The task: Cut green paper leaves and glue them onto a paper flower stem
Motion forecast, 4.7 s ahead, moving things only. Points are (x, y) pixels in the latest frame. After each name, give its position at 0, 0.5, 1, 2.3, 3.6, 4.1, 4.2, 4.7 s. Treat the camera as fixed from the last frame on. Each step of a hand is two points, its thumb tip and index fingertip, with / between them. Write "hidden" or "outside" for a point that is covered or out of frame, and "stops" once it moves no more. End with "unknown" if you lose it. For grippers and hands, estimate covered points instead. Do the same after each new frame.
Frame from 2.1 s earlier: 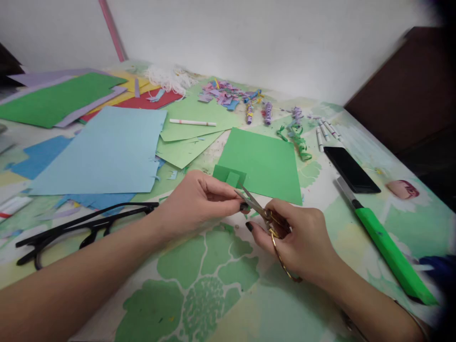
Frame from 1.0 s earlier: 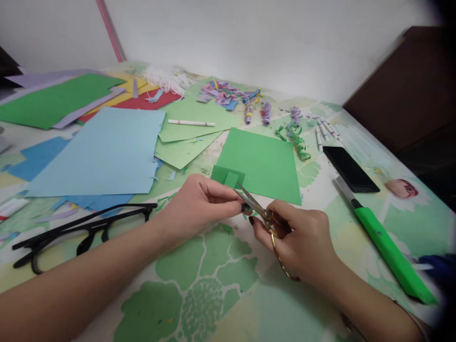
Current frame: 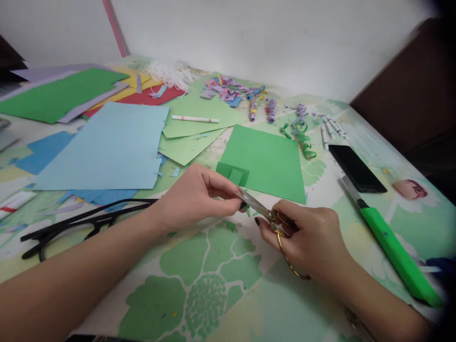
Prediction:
gold-handled scissors: (274, 219) (274, 220) (274, 218) (285, 254) stops
small green paper leaf: (243, 201) (243, 201) (241, 198) (263, 198) (268, 213) stops
left hand: (239, 203)/(249, 201) (241, 202)/(246, 203) (239, 200)/(244, 200) (258, 196)/(256, 199) (266, 217)/(263, 217) (266, 217)/(263, 216) (267, 218)/(263, 217) (270, 218)/(263, 217)
right hand: (265, 220)/(282, 232) (266, 218)/(281, 230) (265, 217)/(282, 230) (276, 216)/(272, 222) (267, 217)/(261, 211) stops

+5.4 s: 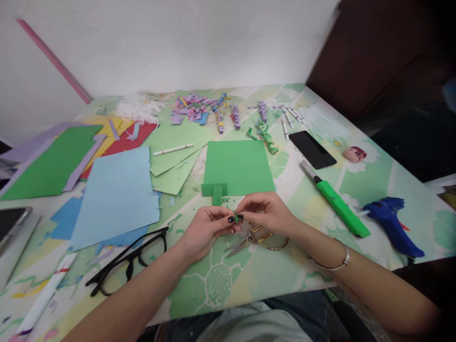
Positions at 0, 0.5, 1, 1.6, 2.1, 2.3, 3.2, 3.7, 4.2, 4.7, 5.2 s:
small green paper leaf: (236, 218) (238, 218) (239, 216) (239, 215) (248, 190) stops
small green paper leaf: hidden hidden hidden (235, 218) (233, 213) (232, 212) (235, 215) (236, 216) (242, 205) (247, 184) (245, 184)
left hand: (239, 218)/(237, 218) (244, 224)/(241, 211) (236, 217)/(239, 212) (237, 218)/(239, 216) (233, 211)/(236, 207) (232, 212)/(235, 206) (242, 219)/(241, 205) (236, 218)/(236, 204) (238, 216)/(235, 204) (239, 226)/(237, 222) (233, 219)/(231, 219)
right hand: (239, 216)/(238, 215) (239, 216)/(241, 218) (241, 215)/(242, 215) (242, 211)/(243, 213) (255, 188)/(257, 189) (253, 188)/(255, 188) (239, 215)/(239, 215) (241, 216)/(242, 216) (247, 201)/(249, 201) (251, 182)/(253, 183) (254, 177)/(256, 179)

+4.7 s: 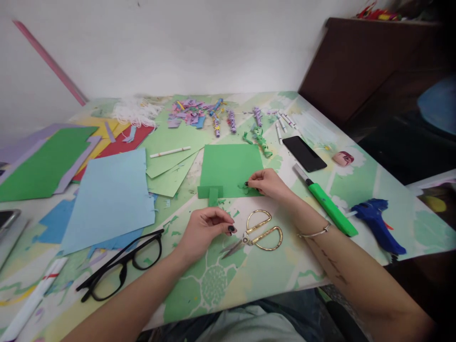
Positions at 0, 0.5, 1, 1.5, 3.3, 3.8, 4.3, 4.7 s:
narrow green paper strip: (213, 197) (213, 197) (213, 197) (213, 197) (213, 197) (224, 186) (227, 200) (228, 200)
left hand: (235, 227)/(232, 223) (228, 220)/(227, 220) (227, 217)/(221, 210) (229, 218)/(226, 215) unknown
right hand: (246, 184)/(249, 186) (248, 180)/(251, 182) (234, 213)/(228, 214) (235, 216)/(237, 221) (228, 203)/(211, 204) (238, 194)/(226, 195) (232, 200)/(229, 191) (232, 202)/(231, 197)

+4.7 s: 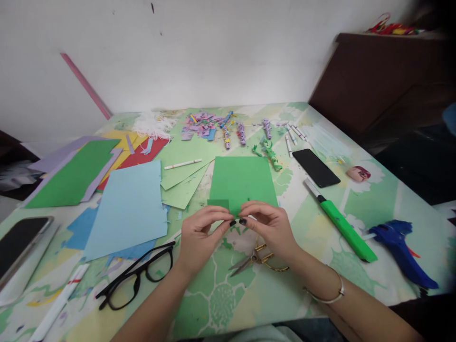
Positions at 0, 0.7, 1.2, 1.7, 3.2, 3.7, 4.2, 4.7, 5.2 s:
gold-handled scissors: (259, 257) (259, 257) (259, 257) (259, 257) (259, 257) (259, 257) (261, 259) (280, 261) (278, 251)
left hand: (230, 221)/(236, 220) (235, 222)/(232, 223) (233, 220)/(231, 220) (235, 218)/(224, 216) (229, 217)/(215, 213) (233, 222)/(219, 214) (228, 222)/(219, 220) (228, 224)/(230, 222) (238, 226)/(228, 216)
right hand: (242, 221)/(241, 217) (240, 223)/(246, 220) (238, 221)/(245, 216) (239, 220)/(247, 214) (244, 219)/(251, 212) (241, 221)/(249, 215) (285, 263)/(266, 257) (292, 282)/(275, 255) (265, 267)/(279, 262)

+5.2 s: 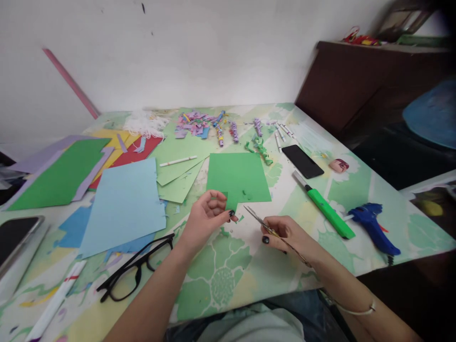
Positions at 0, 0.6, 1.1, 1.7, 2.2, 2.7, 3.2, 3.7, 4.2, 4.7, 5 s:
gold-handled scissors: (271, 233) (265, 233) (260, 233) (258, 234) (257, 233) (257, 233) (256, 233) (257, 232) (258, 234) (283, 219) (295, 216)
narrow green paper strip: (234, 209) (241, 215) (243, 212) (244, 212) (244, 212) (244, 212) (243, 213) (244, 212) (241, 216) (233, 207) (233, 206)
left hand: (236, 211)/(226, 203) (240, 219)/(239, 223) (241, 217)/(242, 219) (241, 218)/(242, 218) (242, 217)/(243, 218) (242, 217)/(243, 218) (242, 218)/(243, 219) (242, 218)/(243, 220) (242, 218)/(243, 220) (235, 208)/(234, 206) (233, 205)/(233, 205)
right hand: (260, 244)/(272, 241) (252, 245)/(263, 241) (248, 245)/(256, 242) (246, 244)/(255, 244) (246, 240)/(254, 244) (246, 239)/(255, 244) (246, 239)/(256, 244) (246, 238)/(256, 244) (248, 237)/(258, 244) (293, 225)/(281, 218) (254, 214)/(251, 211)

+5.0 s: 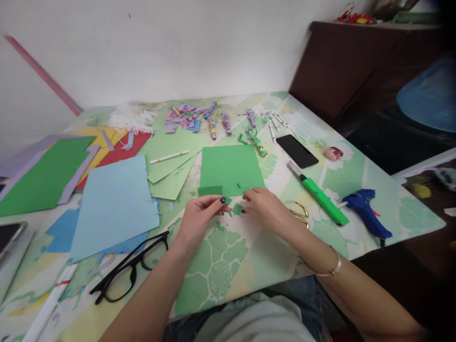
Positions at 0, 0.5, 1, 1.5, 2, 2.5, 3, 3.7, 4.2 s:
small green paper square: (237, 209) (231, 196) (236, 201) (234, 201) (232, 198) (232, 197) (232, 198) (232, 197) (236, 200)
left hand: (227, 199)/(227, 199) (227, 201)/(224, 195) (234, 207)/(231, 202) (234, 206)/(229, 206) (232, 204)/(229, 206) (234, 206)/(231, 202) (232, 205)/(230, 203) stops
right hand: (250, 207)/(246, 204) (234, 200)/(235, 198) (236, 210)/(237, 208) (236, 209)/(234, 205) (233, 204)/(233, 201) (234, 198)/(233, 197) (234, 197)/(230, 199) (237, 192)/(235, 194) (237, 197)/(237, 200)

